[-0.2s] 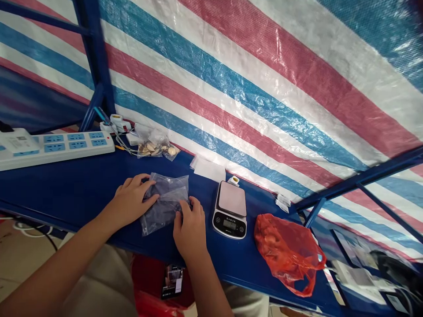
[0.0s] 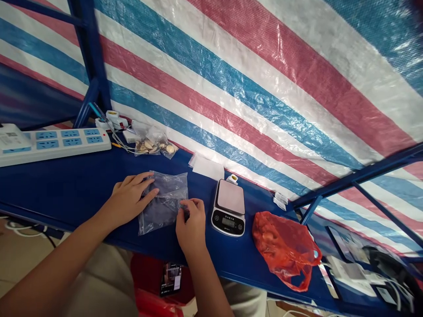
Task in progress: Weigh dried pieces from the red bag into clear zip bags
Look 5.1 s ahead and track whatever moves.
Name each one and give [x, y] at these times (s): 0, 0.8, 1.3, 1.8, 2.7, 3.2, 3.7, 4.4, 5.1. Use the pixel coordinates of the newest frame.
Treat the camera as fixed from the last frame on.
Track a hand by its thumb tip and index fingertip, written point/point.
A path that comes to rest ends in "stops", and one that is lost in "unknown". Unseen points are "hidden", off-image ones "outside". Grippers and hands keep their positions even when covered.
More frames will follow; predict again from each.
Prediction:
clear zip bag: [160, 212] [166, 200] [163, 203] [163, 202] [169, 203] [203, 168] [210, 161] hidden hidden
clear zip bag: [169, 187] [210, 183] [210, 183] [210, 183] [238, 217] [254, 237] [272, 260] [178, 204] [170, 203]
left hand: [157, 190]/[157, 182] [146, 210]/[152, 200] [147, 209]/[150, 202] [146, 204]/[147, 192] [155, 191]/[150, 184] [200, 155]/[197, 149] [205, 150]/[203, 142] [168, 205]/[172, 193] [157, 214]/[163, 193]
right hand: [183, 211]/[179, 204] [145, 206]/[159, 187] [165, 202]/[179, 185] [170, 200]/[181, 186] [257, 234]/[257, 233] unknown

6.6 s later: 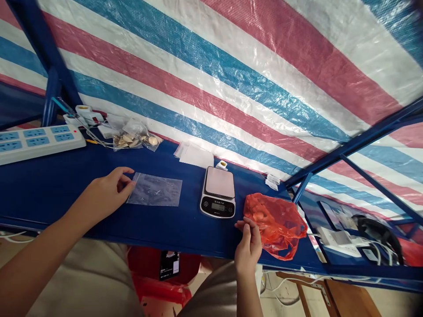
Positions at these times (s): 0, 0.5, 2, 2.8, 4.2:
clear zip bag: [155, 190] [162, 163] hidden hidden hidden
clear zip bag for dried pieces: [128, 137] [128, 137] [126, 137] [134, 130] [302, 270]
clear zip bag for dried pieces: [153, 141] [153, 141] [153, 141] [155, 132] [309, 251]
left hand: [136, 182]/[134, 174] [153, 156]/[157, 150] [141, 123]/[122, 109] [150, 120]/[148, 114] [319, 242]/[305, 231]
right hand: [247, 224]/[243, 219] [241, 223]/[237, 219] [239, 223]/[237, 221] [238, 224]/[236, 221] [318, 268]/[294, 241]

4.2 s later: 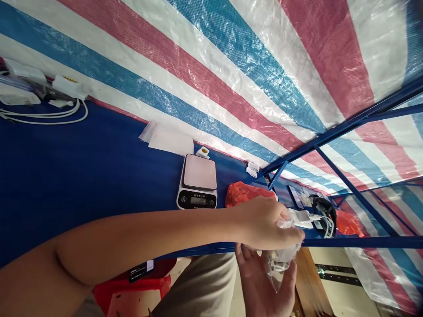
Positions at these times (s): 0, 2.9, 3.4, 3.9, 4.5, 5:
clear zip bag for dried pieces: [280, 260] [348, 284] [374, 307] [315, 276] [268, 216] [255, 206]
clear zip bag for dried pieces: [286, 240] [308, 243] [329, 271] [286, 242] [265, 215] [256, 204]
red plastic bag: [250, 195] [250, 195] [257, 212] [254, 217] [243, 213] [244, 218]
right hand: [296, 258]/[275, 233] [351, 288]/[331, 260] [368, 294]/[345, 267] [333, 290]/[317, 268] [249, 217]/[260, 206] [246, 207]/[247, 192]

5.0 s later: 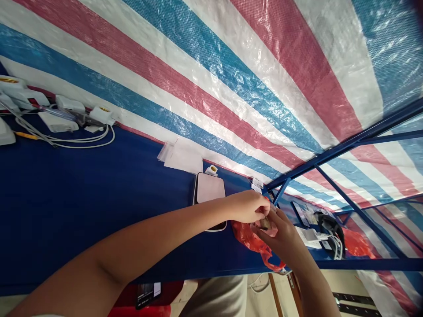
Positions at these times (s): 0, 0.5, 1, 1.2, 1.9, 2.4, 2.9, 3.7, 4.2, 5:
clear zip bag for dried pieces: [268, 225] [270, 223] [268, 222] [267, 223] [276, 215] [319, 261] [189, 251] [122, 244] [126, 247] [138, 228]
clear zip bag for dried pieces: [265, 223] [266, 221] [264, 220] [264, 221] [281, 214] [335, 263] [194, 235] [134, 210] [117, 175] [127, 187]
red plastic bag: [254, 237] [256, 239] [257, 237] [258, 236] [254, 228] [252, 232] [261, 229] stops
left hand: [260, 216]/[263, 219] [264, 211]/[266, 215] [262, 209]/[267, 211] [268, 209]/[270, 206] [279, 205]/[282, 199] [293, 219]/[278, 203] [180, 234]/[169, 213] [117, 218]/[117, 204] [126, 217]/[129, 210] [134, 213]/[143, 195]
right hand: [257, 226]/[257, 210] [261, 225]/[257, 210] [265, 219]/[264, 213] [273, 215]/[270, 213] [292, 210]/[285, 208] [352, 261]/[337, 248] [226, 221]/[219, 213] [147, 193]/[148, 188] [142, 167]/[137, 167] [131, 238]/[139, 209]

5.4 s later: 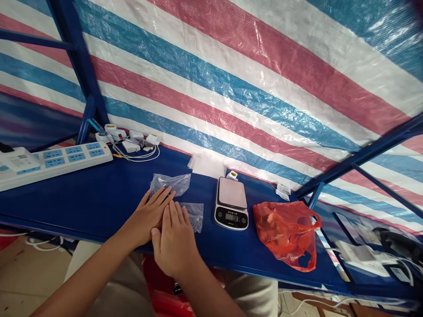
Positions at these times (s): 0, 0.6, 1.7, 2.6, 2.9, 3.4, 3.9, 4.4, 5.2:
clear zip bag for dried pieces: [185, 217] [179, 217] [179, 214] [180, 217] [184, 214] [214, 163] [211, 161] hidden hidden
clear zip bag for dried pieces: [171, 183] [171, 183] [171, 183] [171, 183] [171, 183] [171, 183] [171, 183] [182, 202] [182, 209]
left hand: [170, 213]/[177, 196] [168, 209]/[172, 192] [167, 210]/[172, 193] [164, 212]/[160, 202] [167, 203]/[161, 194] [207, 158]/[205, 153] [195, 153]/[190, 150] [177, 204]/[179, 189] [177, 214]/[180, 194]
right hand: [157, 227]/[168, 204] [207, 210]/[205, 197] [173, 220]/[178, 202] [196, 213]/[199, 199] [256, 232]/[248, 228] [259, 234]/[250, 233] [259, 235]/[250, 233] [223, 229]/[219, 221] [197, 217]/[194, 217]

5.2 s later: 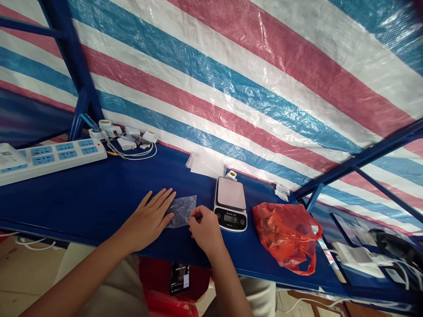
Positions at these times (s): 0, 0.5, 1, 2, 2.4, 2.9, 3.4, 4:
clear zip bag for dried pieces: [178, 211] [175, 210] [175, 210] [166, 211] [171, 213] [169, 211] [170, 212] [172, 213]
right hand: [194, 218]/[191, 219] [189, 217]/[191, 214] [190, 219]/[191, 218] [161, 215]/[177, 195] [201, 209]/[205, 194] [159, 220]/[177, 198] [203, 246]/[210, 224] [256, 239]/[255, 235]

